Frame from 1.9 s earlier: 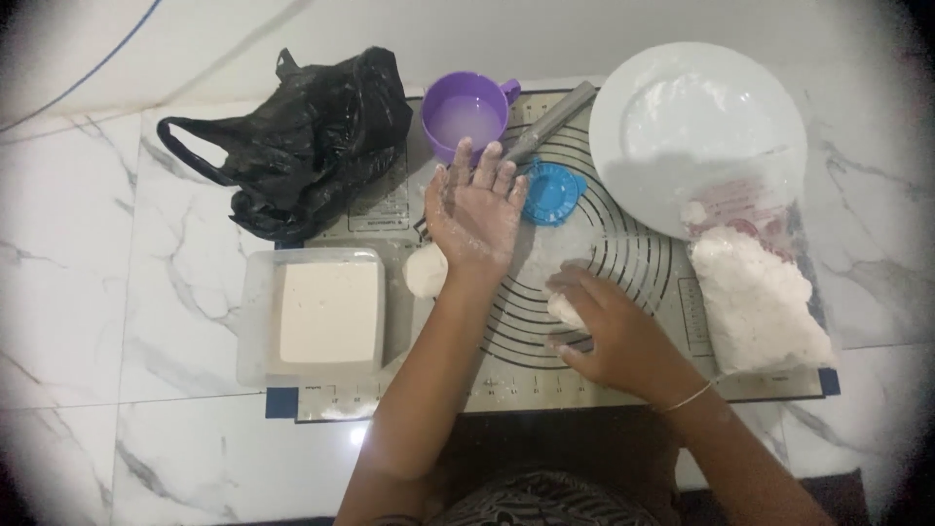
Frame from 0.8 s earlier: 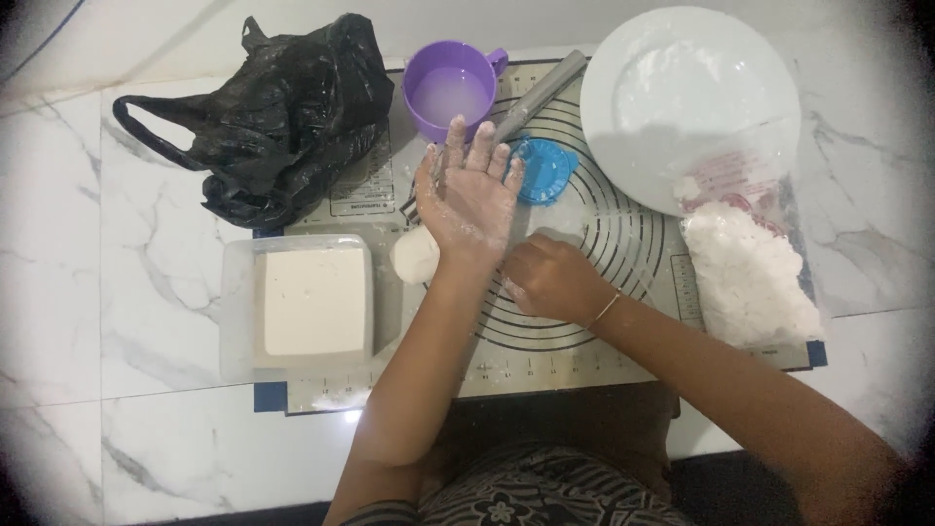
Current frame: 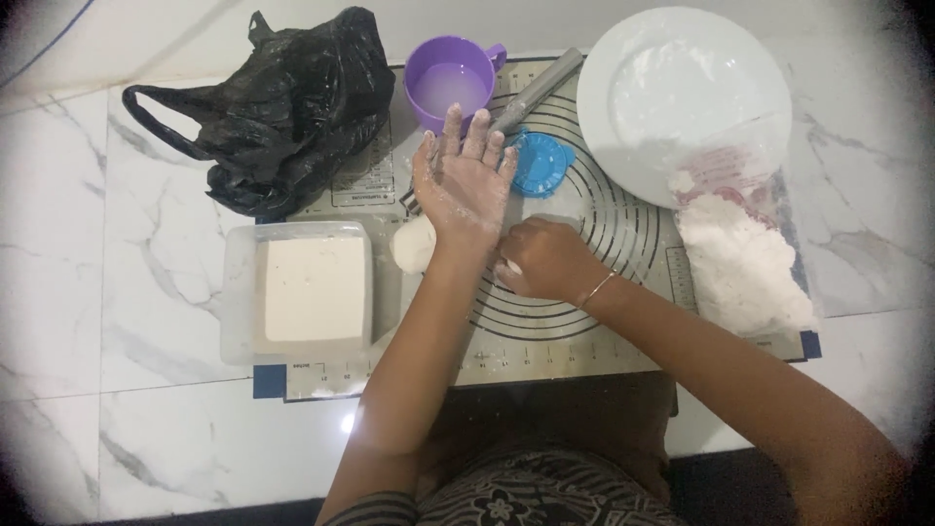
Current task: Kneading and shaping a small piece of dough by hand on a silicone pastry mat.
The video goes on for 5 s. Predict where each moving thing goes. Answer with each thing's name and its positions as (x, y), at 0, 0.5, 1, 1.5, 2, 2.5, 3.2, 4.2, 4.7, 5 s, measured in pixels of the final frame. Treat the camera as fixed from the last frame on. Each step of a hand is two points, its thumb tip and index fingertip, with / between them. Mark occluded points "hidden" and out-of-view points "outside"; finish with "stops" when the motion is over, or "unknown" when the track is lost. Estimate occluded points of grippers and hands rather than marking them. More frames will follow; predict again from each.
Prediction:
small piece of white dough: (513, 267) (535, 272) (515, 294) (514, 281) (514, 266) (513, 251) (520, 287) (516, 269) (514, 260) (536, 274)
left hand: (428, 136)/(455, 111) (421, 133)/(448, 109) (421, 133)/(449, 108) (420, 136)/(447, 109) (419, 135)/(446, 109) (418, 131)/(437, 107) stops
right hand: (495, 259)/(509, 256) (546, 292)/(539, 263) (494, 307)/(507, 276) (486, 274)/(496, 273) (486, 264)/(496, 267) (489, 255)/(497, 247) (495, 325)/(492, 264) (491, 278)/(495, 277) (509, 260)/(523, 270) (543, 295)/(527, 254)

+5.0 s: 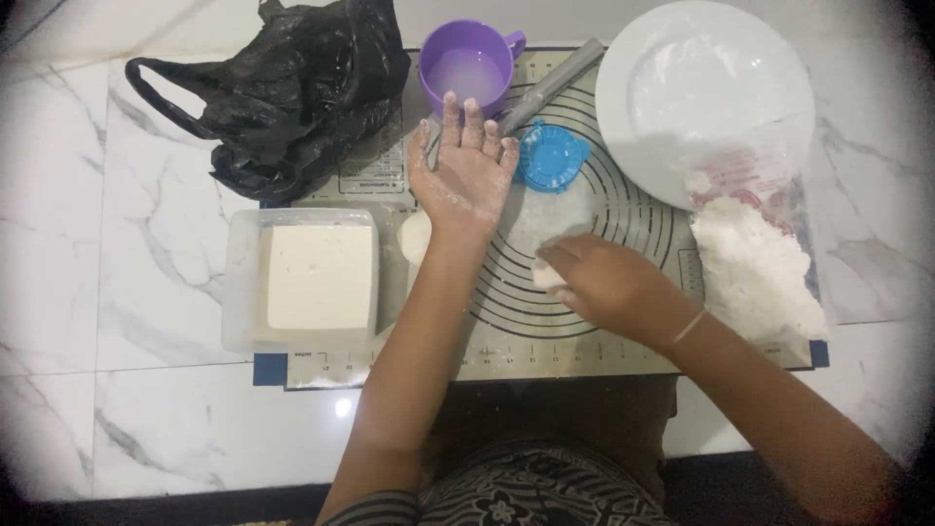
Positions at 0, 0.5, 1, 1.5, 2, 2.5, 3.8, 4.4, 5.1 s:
small piece of white dough: (548, 273) (529, 295) (532, 279) (536, 262) (539, 245) (553, 262) hidden (512, 272) (558, 233)
right hand: (554, 295)/(539, 252) (506, 298)/(514, 283) (492, 277)/(505, 275) (489, 264)/(506, 271) (532, 248)/(530, 245) (541, 300)/(537, 248) (499, 265)/(506, 262) (499, 254)/(515, 260) (558, 235)/(545, 224)

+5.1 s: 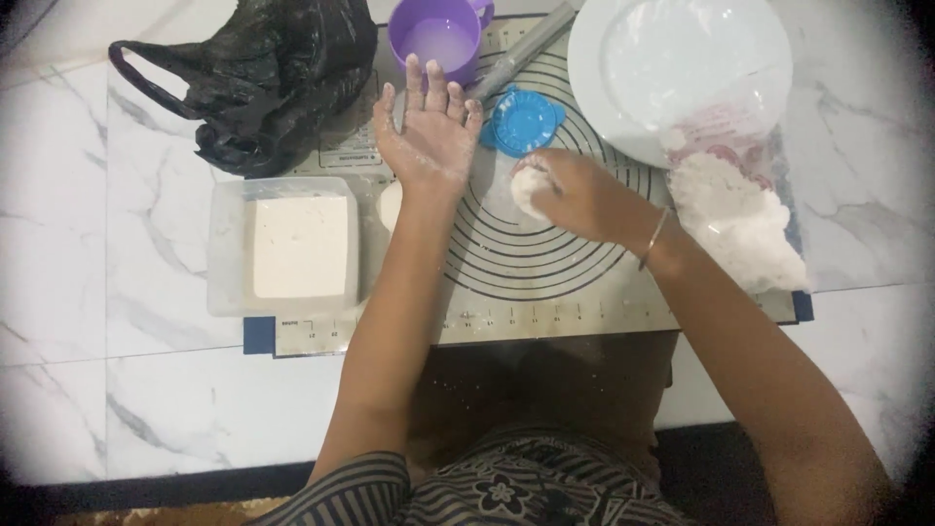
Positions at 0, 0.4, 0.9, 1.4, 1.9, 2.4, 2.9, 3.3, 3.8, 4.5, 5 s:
small piece of white dough: (530, 191) (476, 245) (556, 197) (513, 250) (503, 261) (494, 256) (485, 252) (478, 248) (520, 243) (498, 254) (487, 244)
right hand: (530, 193)/(518, 184) (483, 262)/(466, 236) (549, 217)/(552, 176) (522, 270)/(506, 247) (485, 281)/(484, 240) (465, 251)/(482, 248) (473, 231)/(484, 247) (469, 240)/(484, 249) (526, 261)/(516, 237) (477, 242)/(497, 235) (471, 227)/(494, 228)

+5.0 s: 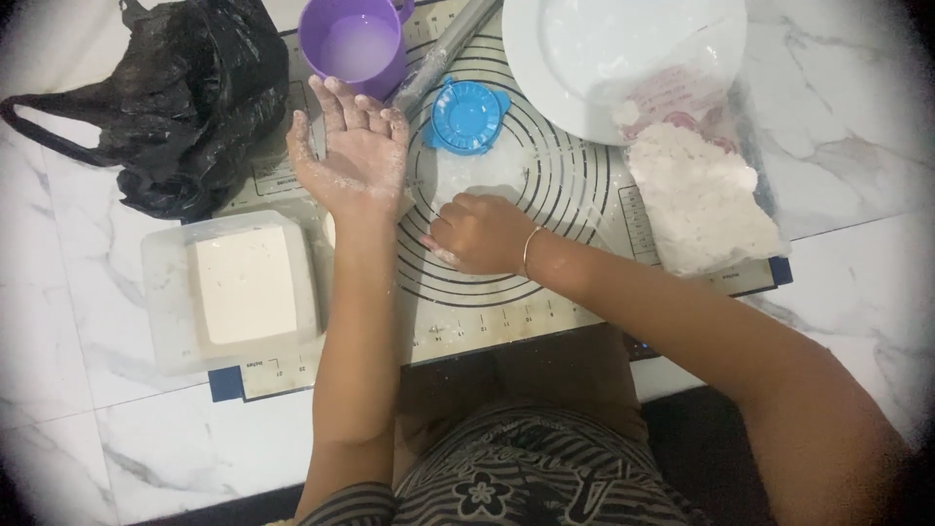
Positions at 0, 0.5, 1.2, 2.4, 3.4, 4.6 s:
small piece of white dough: (444, 254) (451, 215) (461, 241) hidden (463, 190) hidden
right hand: (424, 239)/(450, 236) (417, 225)/(461, 235) (455, 285)/(425, 230) (413, 239)/(429, 243) (466, 208)/(457, 188) (422, 244)/(432, 244)

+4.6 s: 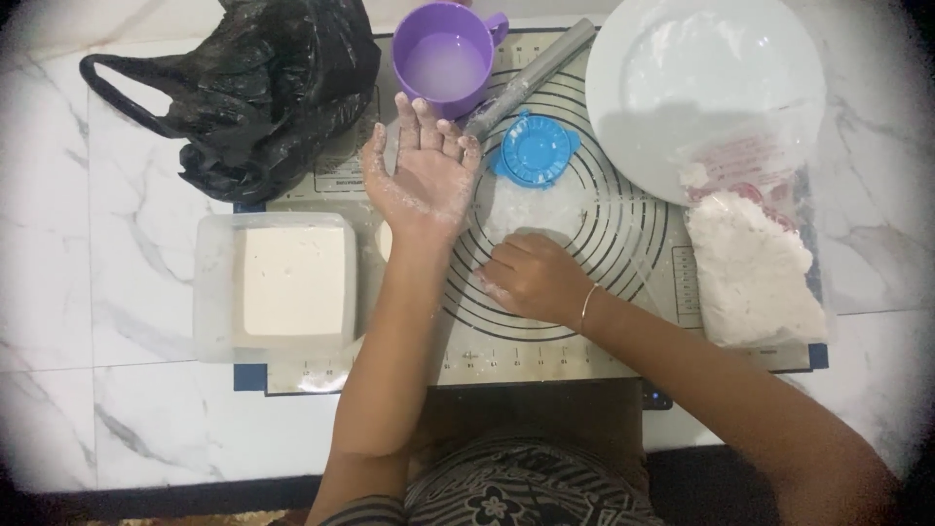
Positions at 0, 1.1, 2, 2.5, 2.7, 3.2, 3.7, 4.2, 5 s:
left hand: (384, 127)/(399, 100) (562, 262)/(539, 213) (544, 232)/(541, 225) (554, 237)/(544, 233) (572, 288)/(561, 250) (563, 313)/(571, 253) (585, 259)/(572, 249) (588, 252)/(569, 246) (579, 302)/(566, 259)
right hand: (476, 274)/(487, 275) (578, 233)/(545, 216) (780, 279)/(657, 283) (767, 306)/(652, 311) (764, 301)/(651, 308) (736, 284)/(637, 296) (722, 273)/(617, 291) (735, 292)/(626, 302) (721, 289)/(624, 301)

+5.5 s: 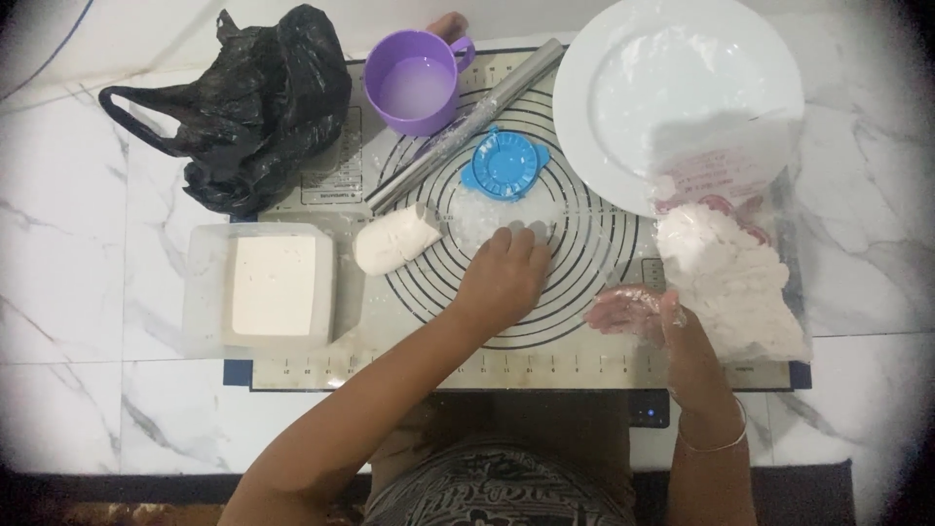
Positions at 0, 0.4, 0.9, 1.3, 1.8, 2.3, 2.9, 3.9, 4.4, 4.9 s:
small piece of white dough: hidden hidden hidden hidden hidden hidden (503, 311) (482, 312) (475, 307) hidden
left hand: (543, 263)/(533, 258) (563, 303)/(532, 253) (549, 314)/(549, 284) (562, 291)/(554, 276) (568, 282)/(553, 275) (551, 278)/(533, 260) (508, 342)/(515, 287) (451, 369)/(428, 277) (422, 377)/(417, 297) (422, 365)/(426, 304)
right hand: (678, 289)/(593, 300) (685, 311)/(594, 321) (682, 311)/(592, 321) (681, 295)/(593, 309) (668, 285)/(581, 303) (686, 320)/(594, 332) (668, 300)/(585, 316) (532, 304)/(519, 276) (468, 312)/(481, 266) (455, 302)/(471, 272)

